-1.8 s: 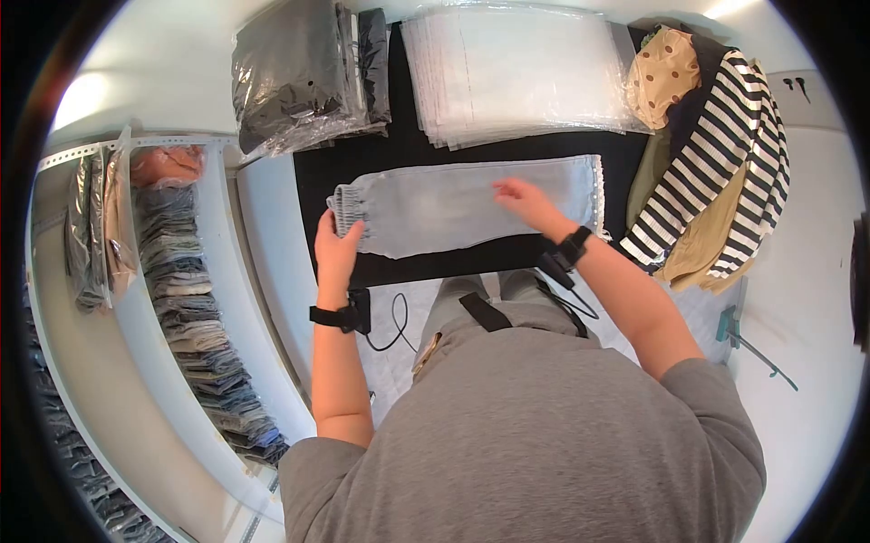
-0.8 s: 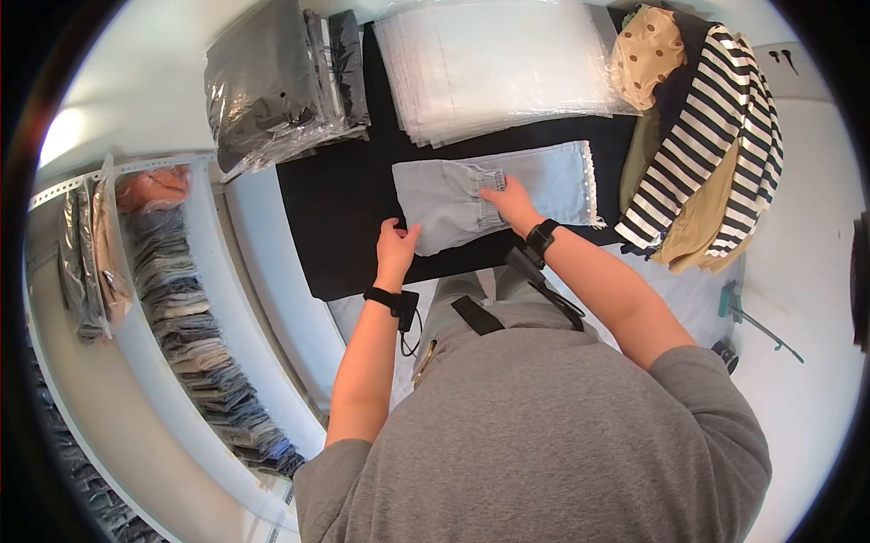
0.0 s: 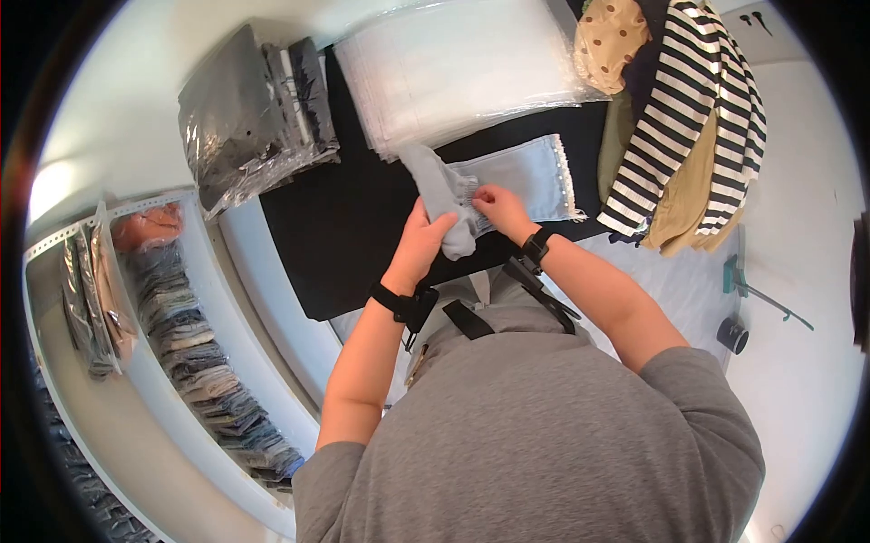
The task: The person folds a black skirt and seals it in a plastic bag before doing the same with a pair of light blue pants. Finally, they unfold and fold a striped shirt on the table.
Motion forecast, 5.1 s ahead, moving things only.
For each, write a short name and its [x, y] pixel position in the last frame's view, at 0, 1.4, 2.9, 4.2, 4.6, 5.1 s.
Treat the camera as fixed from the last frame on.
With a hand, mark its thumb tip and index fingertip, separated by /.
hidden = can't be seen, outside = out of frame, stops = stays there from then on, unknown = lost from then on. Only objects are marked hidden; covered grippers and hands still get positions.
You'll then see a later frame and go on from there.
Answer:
light blue pants: [489, 190] [542, 177] [530, 175] [678, 196] [647, 205] [612, 220]
clear plastic bag: hidden hidden hidden [504, 143] [487, 157] [484, 154]
left hand: [452, 214]/[447, 191] [495, 206]/[471, 185] [486, 203]/[495, 186] [500, 195]/[501, 168] [493, 230]/[487, 196] [474, 215]/[477, 188]
right hand: [473, 205]/[473, 198] [564, 184]/[555, 180] [545, 185]/[538, 174] [686, 219]/[677, 202] [658, 224]/[648, 208] [625, 234]/[610, 217]

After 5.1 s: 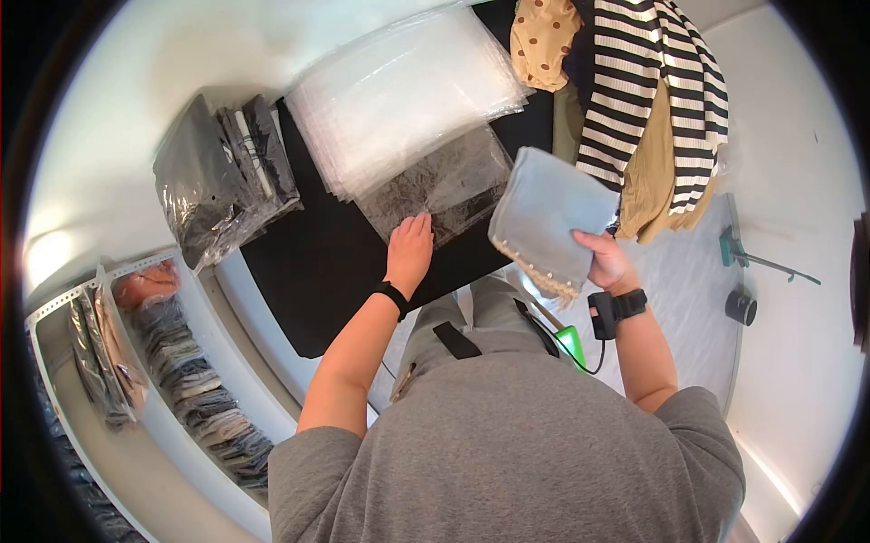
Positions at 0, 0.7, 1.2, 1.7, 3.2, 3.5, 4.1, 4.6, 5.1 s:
light blue pants: [552, 221] [469, 213] [464, 192] [419, 149] [376, 134] [380, 133] [378, 135] [412, 177] [414, 181]
clear plastic bag: [431, 179] [432, 169] [431, 169] [418, 152] [402, 179] [405, 179] [395, 201] [427, 225] [434, 227]
left hand: [431, 239]/[428, 214] [417, 241]/[430, 211] [440, 261]/[440, 241] [439, 267]/[432, 237] [373, 249]/[365, 250] [350, 211]/[356, 216] [293, 208]/[296, 215] [367, 274]/[360, 255] [384, 275]/[391, 253]
right hand: [576, 233]/[561, 218] [487, 206]/[472, 206] [488, 190]/[478, 187] [446, 151]/[432, 151] [487, 170]/[486, 167] [455, 145]/[458, 152] [482, 117]/[478, 123] [513, 224]/[510, 227] [513, 220]/[492, 199]

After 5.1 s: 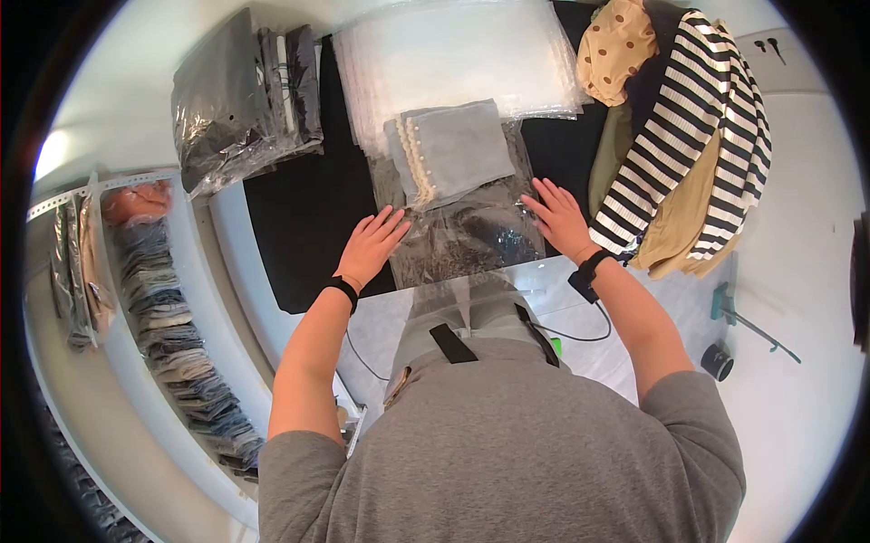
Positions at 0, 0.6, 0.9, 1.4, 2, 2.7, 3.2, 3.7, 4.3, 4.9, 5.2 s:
light blue pants: [451, 153] [448, 167] [446, 171] [451, 182] [455, 183] [456, 181] [455, 181] stops
clear plastic bag: [459, 206] [451, 193] [444, 175] stops
left hand: [394, 244]/[408, 223] [379, 224]/[388, 228] [375, 203]/[385, 224] [373, 211]/[382, 234] [375, 213]/[384, 231] [377, 212]/[387, 228] [380, 209]/[382, 225] [402, 210]/[397, 196] [448, 206]/[445, 168] [450, 196]/[447, 160] [452, 189]/[450, 151]
right hand: [541, 220]/[528, 195] [532, 199]/[526, 204] [530, 182]/[530, 194] [529, 198]/[531, 219] [523, 154]/[523, 168] [527, 199]/[528, 209] [529, 178]/[534, 186] [455, 202]/[450, 176] [462, 197]/[453, 168] [468, 189]/[456, 161] [471, 181]/[459, 154]

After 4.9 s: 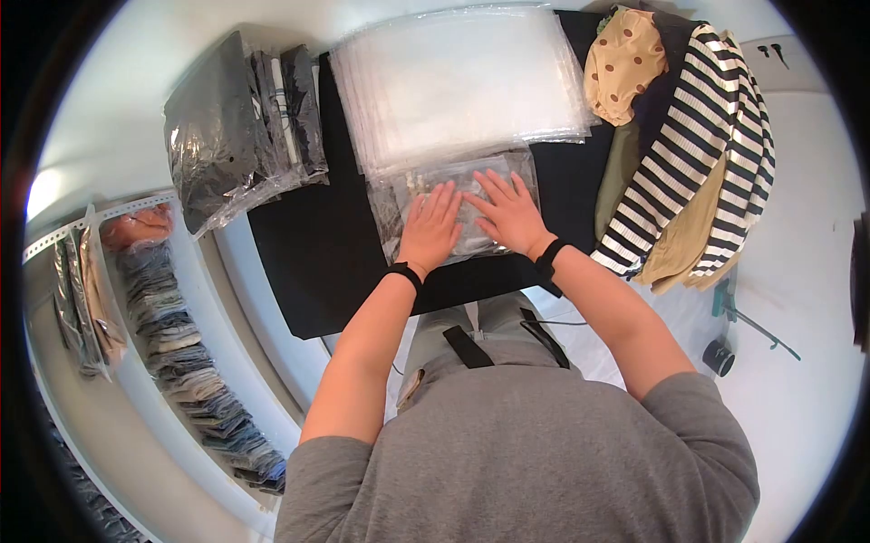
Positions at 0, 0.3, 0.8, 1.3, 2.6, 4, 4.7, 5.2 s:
light blue pants: [459, 209] [459, 209] [459, 209] [459, 209] [457, 211] [452, 232] [445, 226] [446, 225]
clear plastic bag: [457, 209] [457, 209] [457, 209] [457, 209] [454, 210] [450, 232] [442, 226] [443, 226]
left hand: [460, 227]/[457, 192] [461, 220]/[459, 182] [462, 221]/[459, 182] [439, 251]/[438, 216] [407, 264]/[402, 256] [366, 195]/[364, 200] [361, 214]/[366, 225] [380, 236]/[380, 244]
right hand: [478, 221]/[466, 194] [481, 212]/[468, 185] [480, 211]/[468, 185] [472, 230]/[462, 205] [534, 240]/[531, 231] [516, 175]/[517, 179] [513, 189]/[523, 199] [506, 207]/[505, 215]

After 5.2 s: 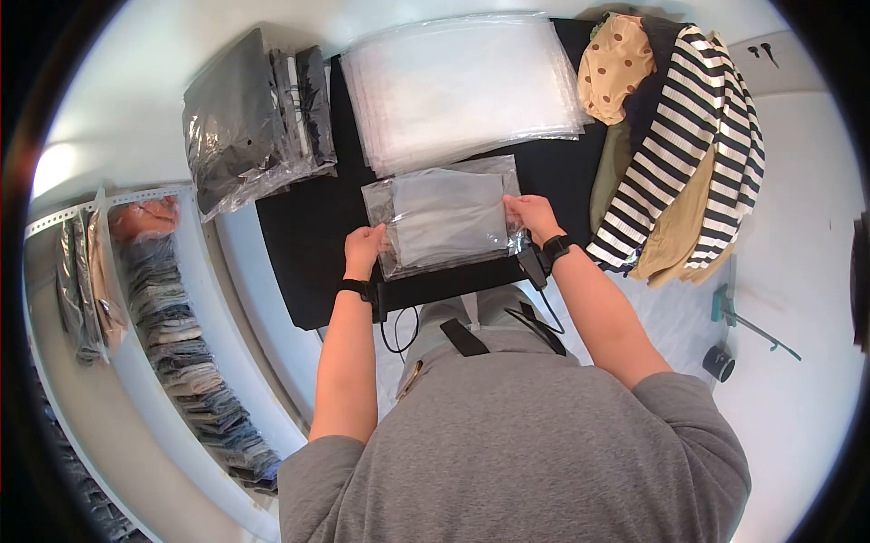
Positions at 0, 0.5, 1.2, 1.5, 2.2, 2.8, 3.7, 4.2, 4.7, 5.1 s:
light blue pants: [447, 216] [455, 223] [186, 128] [205, 120] [213, 106] stops
clear plastic bag: [444, 217] [452, 223] [183, 142] [207, 128] [214, 112] stops
black and white striped shirt: [688, 136] [688, 136] [688, 136] [688, 136] [688, 136] [721, 135] [573, 237] [550, 225] [572, 253] [592, 324]
left hand: [384, 226]/[384, 235] [398, 239]/[399, 243] [174, 229]/[176, 223] [218, 175]/[220, 172] [357, 221]/[350, 214] [385, 222]/[386, 216] [550, 237]/[553, 228] [550, 266]/[550, 251] [500, 277]/[503, 248] [400, 261]/[380, 221]
right hand: [504, 199]/[504, 207] [514, 206]/[512, 212] [178, 13]/[199, 0] [332, 94]/[341, 89] [622, 184]/[616, 181] [690, 130]/[688, 133] [605, 253]/[603, 247] [505, 211]/[510, 189] [655, 224]/[649, 201] [772, 310]/[777, 293]

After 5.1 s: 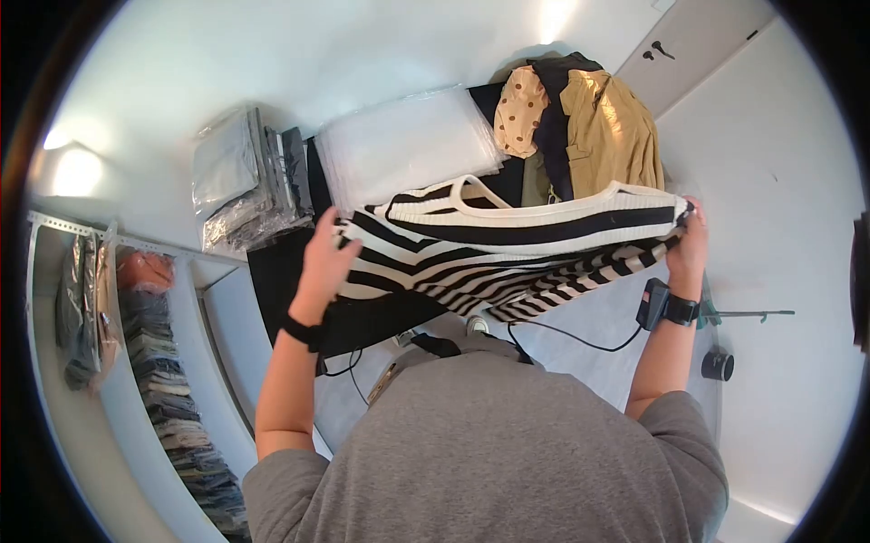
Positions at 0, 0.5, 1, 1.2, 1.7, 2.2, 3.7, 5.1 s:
black and white striped shirt: [503, 251] [498, 300] [455, 261] [462, 204] [463, 203] [445, 213] [447, 240] [427, 214]
left hand: [358, 241]/[344, 215] [174, 367]/[159, 365] [185, 160]/[172, 166] [291, 79]/[280, 83] [405, 98]/[394, 83] [388, 292]/[384, 306] [366, 327]/[366, 327] [342, 277]/[354, 275]
right hand: [685, 212]/[680, 195] [664, 249]/[651, 235] [589, 304]/[561, 303] [590, 286]/[560, 270] [568, 249]/[565, 224] [558, 239]/[563, 247] [542, 284]/[544, 291] [512, 215]/[497, 223]

